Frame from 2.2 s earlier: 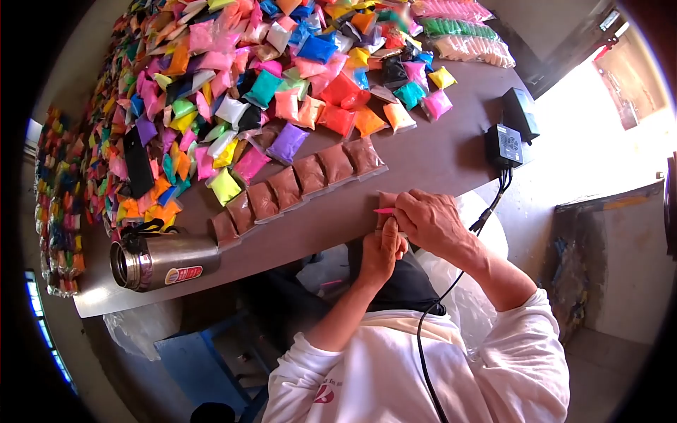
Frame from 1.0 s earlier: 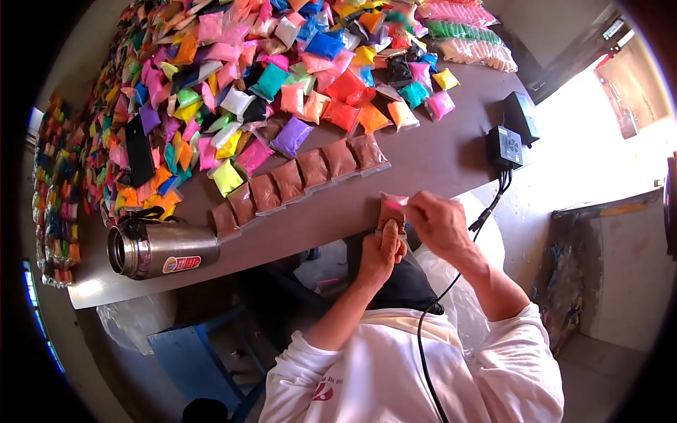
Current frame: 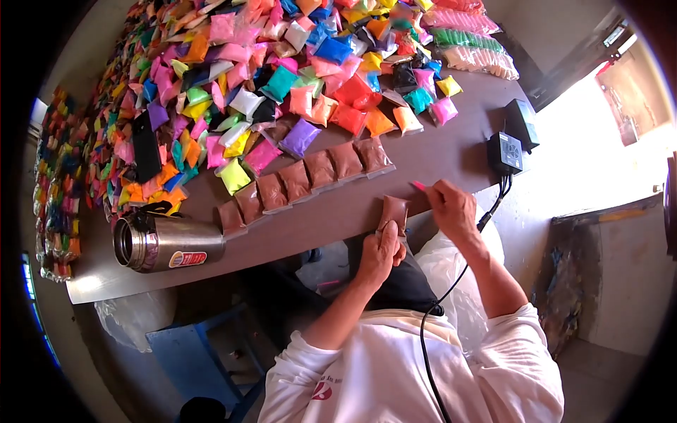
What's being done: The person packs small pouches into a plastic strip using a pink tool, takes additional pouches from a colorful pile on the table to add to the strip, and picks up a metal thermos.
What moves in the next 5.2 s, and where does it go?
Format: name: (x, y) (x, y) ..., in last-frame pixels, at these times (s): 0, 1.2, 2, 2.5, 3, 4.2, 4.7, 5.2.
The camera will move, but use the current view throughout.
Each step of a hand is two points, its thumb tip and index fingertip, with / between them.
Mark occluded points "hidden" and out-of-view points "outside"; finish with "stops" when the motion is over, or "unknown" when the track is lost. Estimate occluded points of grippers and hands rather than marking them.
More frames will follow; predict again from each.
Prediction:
pink tool: (419, 186) (395, 196) (415, 173) (407, 200) (399, 208) (403, 207) (423, 178) (422, 187)
brown powder pouch: (394, 211) (390, 216) (401, 208) (401, 206) (403, 204) (401, 207) (403, 208) (411, 200)
left hand: (395, 224)/(398, 245) (397, 225)/(400, 254) (401, 218)/(405, 245) (404, 215)/(404, 244) (406, 217)/(408, 246) (405, 221)/(403, 250) (402, 219)/(404, 250) (409, 231)/(405, 256)
right hand: (433, 190)/(436, 193) (391, 205)/(400, 193) (427, 182)/(426, 181) (420, 202)/(426, 204) (415, 209)/(423, 213) (417, 210)/(427, 216) (433, 186)/(436, 189) (420, 195)/(422, 182)

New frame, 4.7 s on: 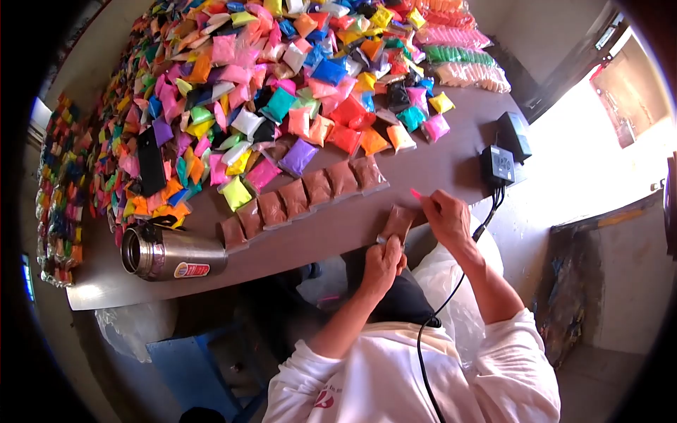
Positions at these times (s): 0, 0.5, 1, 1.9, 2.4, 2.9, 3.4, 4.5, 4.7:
pink tool: (416, 194) (415, 203) (405, 155) (404, 126) (379, 136) (420, 58) hidden (426, 214) (421, 220)
brown powder pouch: (398, 223) (405, 215) (399, 169) stops
flat gray metal tool: (382, 240) (388, 245) hidden hidden hidden hidden hidden (400, 232) (392, 229)
left hand: (396, 233)/(399, 263) (403, 245)/(400, 269) (325, 277)/(330, 286) (329, 280)/(333, 286) (327, 276)/(331, 286) (324, 282)/(330, 291) (325, 283)/(327, 292) (405, 232)/(411, 254) (403, 227)/(414, 250)
right hand: (426, 201)/(429, 204) (413, 211)/(415, 198) (406, 160)/(401, 150) (403, 134)/(404, 124) (382, 142)/(385, 135) (414, 59)/(414, 62) (402, 32)/(408, 30) (418, 219)/(425, 214) (426, 221)/(425, 224)

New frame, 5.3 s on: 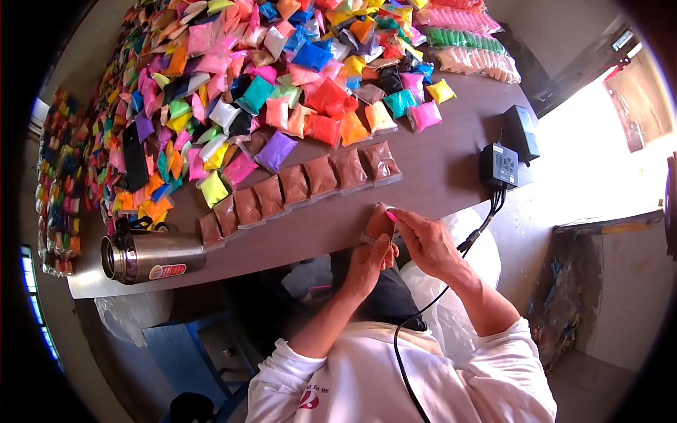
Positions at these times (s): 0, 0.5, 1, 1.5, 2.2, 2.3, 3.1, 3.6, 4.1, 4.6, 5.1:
pink tool: (391, 216) (384, 225) (387, 227) (385, 214) (376, 216) (378, 214) (392, 223) (389, 212) (392, 207) (390, 210) (384, 228)
flat gray metal tool: (368, 240) (369, 241) (369, 248) (371, 245) (364, 246) (365, 247) (365, 246) (366, 244) (365, 248) (374, 255) hidden
left hand: (384, 235)/(392, 260) (386, 237)/(388, 268) (388, 246)/(386, 276) (389, 244)/(389, 276) (383, 247)/(383, 279) (383, 247)/(382, 280) (385, 245)/(380, 279) (384, 246)/(383, 276) (378, 248)/(371, 279) (363, 238)/(375, 261) (384, 237)/(386, 266)
right hand: (402, 225)/(395, 214) (400, 227)/(407, 230) (401, 228)/(409, 230) (404, 216)/(412, 220) (389, 215)/(403, 218) (391, 214)/(403, 217) (403, 227)/(416, 233) (396, 215)/(406, 215) (387, 218)/(392, 215) (393, 217)/(391, 212) (398, 231)/(404, 234)

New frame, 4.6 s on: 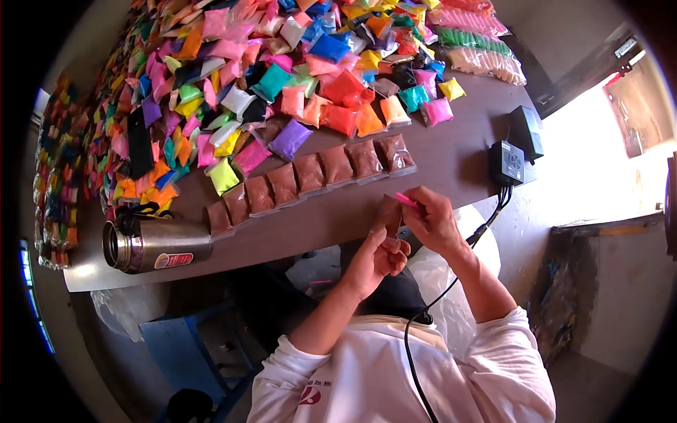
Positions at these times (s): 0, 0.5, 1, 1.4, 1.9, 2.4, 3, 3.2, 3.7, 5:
pink tool: (406, 200) (400, 218) (411, 200) (392, 212) (386, 220) (385, 204) (398, 213) (421, 187) (391, 209) (439, 190)
brown powder pouch: (388, 216) (395, 217) (395, 217) (392, 214) (390, 218) (386, 221) (393, 217) (395, 216) (391, 217) (427, 195)
left hand: (380, 228)/(391, 250) (401, 227)/(401, 256) (400, 226)/(397, 259) (402, 227)/(399, 256) (399, 233)/(396, 265) (397, 230)/(393, 263) (399, 230)/(390, 262) (397, 231)/(392, 262) (399, 228)/(398, 258) (399, 246)/(392, 268)
right hand: (409, 207)/(407, 203) (414, 221)/(420, 224) (425, 206)/(430, 211) (408, 210)/(416, 213) (399, 222)/(412, 224) (399, 203)/(411, 207) (410, 216)/(419, 220) (434, 191)/(439, 197) (403, 209)/(418, 213) (439, 193)/(441, 185)

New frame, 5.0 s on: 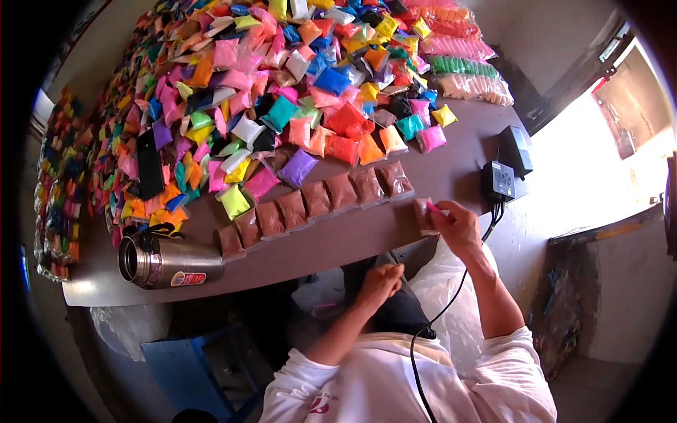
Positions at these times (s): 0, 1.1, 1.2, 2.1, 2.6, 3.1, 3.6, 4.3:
pink tool: (436, 210) (352, 220) (298, 261) (270, 241) (311, 221) (371, 196) (415, 172) hidden
brown powder pouch: (425, 216) (415, 173) stops
left hand: (401, 264)/(396, 285) (325, 285)/(329, 293) (325, 283)/(330, 293) (327, 282)/(331, 291) (329, 285)/(330, 292) (328, 284)/(329, 292) stops
right hand: (436, 213)/(437, 206) (359, 226)/(360, 223) (315, 262)/(315, 259) (291, 245)/(281, 235) (325, 227)/(328, 218) (378, 203)/(383, 201) (417, 181)/(420, 179) (311, 155)/(312, 133)

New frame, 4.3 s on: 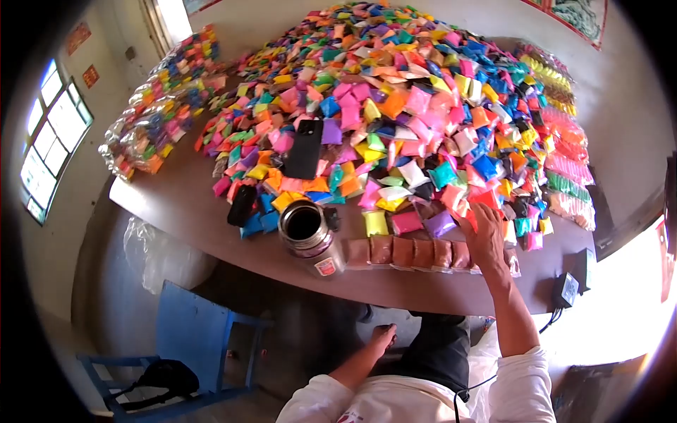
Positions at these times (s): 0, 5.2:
right hand: (466, 220)/(474, 204) (287, 282)/(307, 235)

